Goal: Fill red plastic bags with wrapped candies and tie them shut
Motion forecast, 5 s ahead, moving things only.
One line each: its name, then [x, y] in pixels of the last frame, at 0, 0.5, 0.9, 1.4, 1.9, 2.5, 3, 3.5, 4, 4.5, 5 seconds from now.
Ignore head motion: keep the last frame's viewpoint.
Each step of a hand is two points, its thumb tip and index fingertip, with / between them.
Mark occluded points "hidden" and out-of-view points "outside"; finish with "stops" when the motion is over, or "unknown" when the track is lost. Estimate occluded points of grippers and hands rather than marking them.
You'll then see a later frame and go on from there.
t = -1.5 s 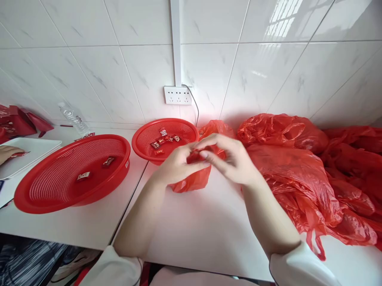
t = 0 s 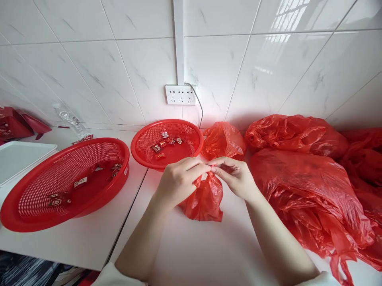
red plastic bag: [204, 196] [226, 179] [221, 189] [217, 198] [281, 214] outside outside hidden hidden hidden hidden
red plastic bag: [223, 141] [223, 141] [223, 141] [223, 141] [223, 141] [223, 141] [223, 141] [225, 143] [225, 136] [189, 161] [204, 179]
left hand: [197, 170]/[211, 170] [177, 161]/[175, 176] [170, 170]/[170, 178] [191, 182]/[190, 178] [190, 174]/[189, 170] [190, 171]/[188, 170] [196, 174]/[194, 173] [194, 180]/[194, 180] [208, 172]/[204, 159] [173, 143]/[177, 139] [198, 153]/[195, 169]
right hand: [212, 170]/[207, 165] [255, 158]/[250, 156] [264, 164]/[257, 163] [201, 208]/[197, 176] [288, 201]/[264, 182] outside [270, 178]/[258, 174] [229, 156]/[225, 152] [254, 140]/[249, 137] [240, 146]/[236, 145] [209, 178]/[201, 158]

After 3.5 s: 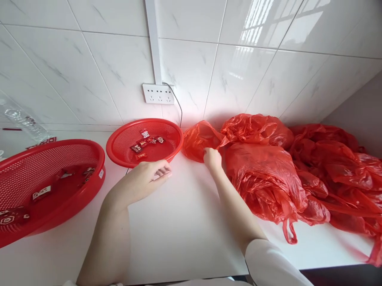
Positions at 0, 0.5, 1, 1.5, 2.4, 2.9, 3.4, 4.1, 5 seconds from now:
red plastic bag: [202, 141] [198, 133] [166, 157] [179, 172] [162, 163] [177, 176] [185, 180] [178, 187] [174, 196]
left hand: [171, 174]/[172, 175] [185, 167]/[182, 155] [150, 141]/[155, 138] [175, 149]/[173, 165] [166, 166]/[168, 182] [126, 177]/[133, 159] [165, 187]/[169, 181] [168, 198]/[178, 174] [151, 172]/[152, 167]
right hand: [206, 153]/[203, 150] [222, 135]/[219, 133] [211, 142]/[209, 141] [186, 172]/[179, 154] [177, 182]/[167, 182] [190, 183]/[192, 184] [201, 176]/[204, 175] [191, 185]/[180, 167] [179, 173]/[170, 167]

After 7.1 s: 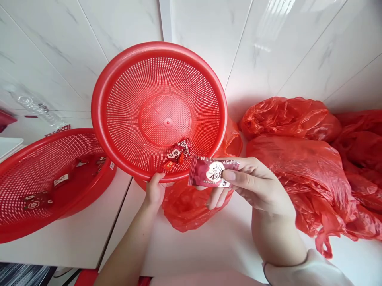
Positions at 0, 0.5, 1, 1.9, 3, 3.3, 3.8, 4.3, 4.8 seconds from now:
red plastic colander: [160, 113] [163, 115] [167, 117] [158, 113] [163, 116] [187, 116] [168, 115] [171, 115] [174, 115]
maroon wrapped candy: [214, 172] [211, 174] [201, 173] [202, 196] stops
small orange-red wrapped candy: hidden hidden hidden hidden hidden hidden [185, 161] [200, 170] [202, 151]
left hand: [164, 172]/[164, 165] [164, 172]/[165, 163] [167, 173]/[170, 167] [165, 172]/[163, 159] [169, 171]/[167, 160] [179, 178]/[181, 170] [171, 173]/[171, 160] unknown
right hand: [223, 174]/[202, 170] [221, 176]/[199, 171] [215, 175]/[210, 176] [210, 175]/[210, 176] [213, 171]/[205, 174] [177, 173]/[172, 164] [189, 154]/[188, 155] [204, 162]/[200, 159] [203, 147]/[202, 139]

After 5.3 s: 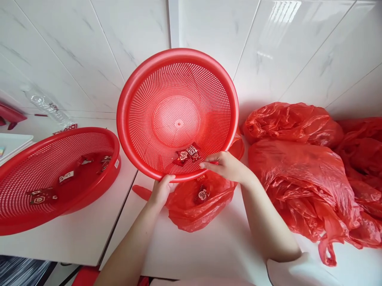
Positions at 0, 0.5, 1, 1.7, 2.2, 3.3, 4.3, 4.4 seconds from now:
red plastic colander: [177, 115] [203, 123] [173, 118] [172, 118] [173, 118] [173, 120] [177, 123] [177, 123]
maroon wrapped candy: [182, 156] [195, 154] [199, 155] [224, 145] [228, 145] [196, 172] [206, 194] [206, 194]
small red wrapped candy: hidden hidden [180, 160] [180, 160] [180, 160] [180, 160] [194, 161] [198, 172]
left hand: [176, 174]/[176, 162] [186, 181]/[188, 177] [173, 173]/[174, 165] [172, 171]/[172, 166] [173, 172]/[173, 161] [173, 172]/[175, 168] stops
right hand: [201, 165]/[203, 170] [195, 156]/[196, 150] [208, 150]/[201, 151] [214, 146]/[208, 149] [213, 158]/[215, 150] [200, 164]/[195, 163] [198, 165]/[194, 164] [204, 176]/[198, 175]

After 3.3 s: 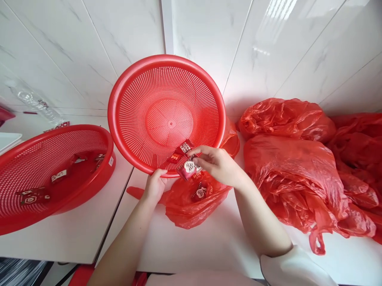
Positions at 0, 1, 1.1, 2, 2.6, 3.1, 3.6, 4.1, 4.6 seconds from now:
red plastic colander: [167, 116] [172, 120] [171, 120] [177, 119] [184, 121] [178, 117] [187, 117] [177, 112] [175, 114]
maroon wrapped candy: [190, 168] [200, 190] [200, 190] [200, 190] hidden hidden hidden hidden hidden
small red wrapped candy: [175, 156] [189, 157] [193, 168] hidden hidden hidden hidden hidden hidden
red candy with white label: hidden hidden hidden hidden [187, 160] [192, 162] [192, 191] stops
red and white 520 candy: hidden hidden hidden hidden hidden hidden [188, 156] [191, 152] [196, 150]
left hand: [168, 169]/[170, 165] [169, 170]/[171, 165] [168, 170]/[170, 166] [171, 171]/[174, 161] [173, 173]/[175, 164] [171, 172]/[175, 164] [174, 174]/[177, 165] [169, 172]/[173, 160] [169, 171]/[173, 160]
right hand: [195, 160]/[190, 159] [193, 161]/[189, 161] [198, 173]/[193, 172] [218, 137]/[192, 141] [185, 163]/[180, 158] [195, 157]/[191, 158] [192, 161]/[187, 155] [196, 159]/[188, 147] [202, 157]/[205, 124]

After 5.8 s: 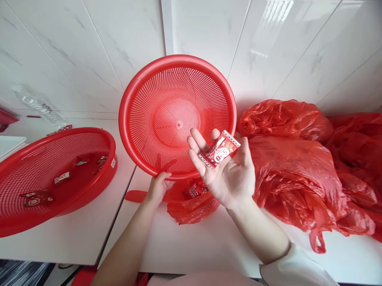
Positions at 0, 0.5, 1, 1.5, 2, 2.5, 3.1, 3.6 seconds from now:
red plastic colander: [178, 118] [178, 119] [175, 118] [162, 121] [187, 87] [224, 70] [225, 64] outside
red plastic colander with sticker: [55, 180] [55, 180] [55, 180] [55, 180] [55, 180] [47, 169] [156, 138] [159, 137]
red and white 520 candy: [219, 150] [218, 151] [201, 174] [201, 187] [201, 187] [201, 187] [201, 187] hidden
left hand: [171, 172]/[175, 167] [171, 173]/[174, 165] [171, 172]/[176, 168] [162, 169]/[163, 167] [121, 162]/[76, 165] [106, 169]/[96, 169] [160, 164]/[157, 161] unknown
right hand: [212, 151]/[204, 124] [236, 145]/[206, 124] [196, 188]/[191, 178] [201, 172]/[191, 150] [222, 145]/[226, 136] [242, 141]/[248, 130] [244, 138]/[251, 128] [117, 232]/[116, 218]

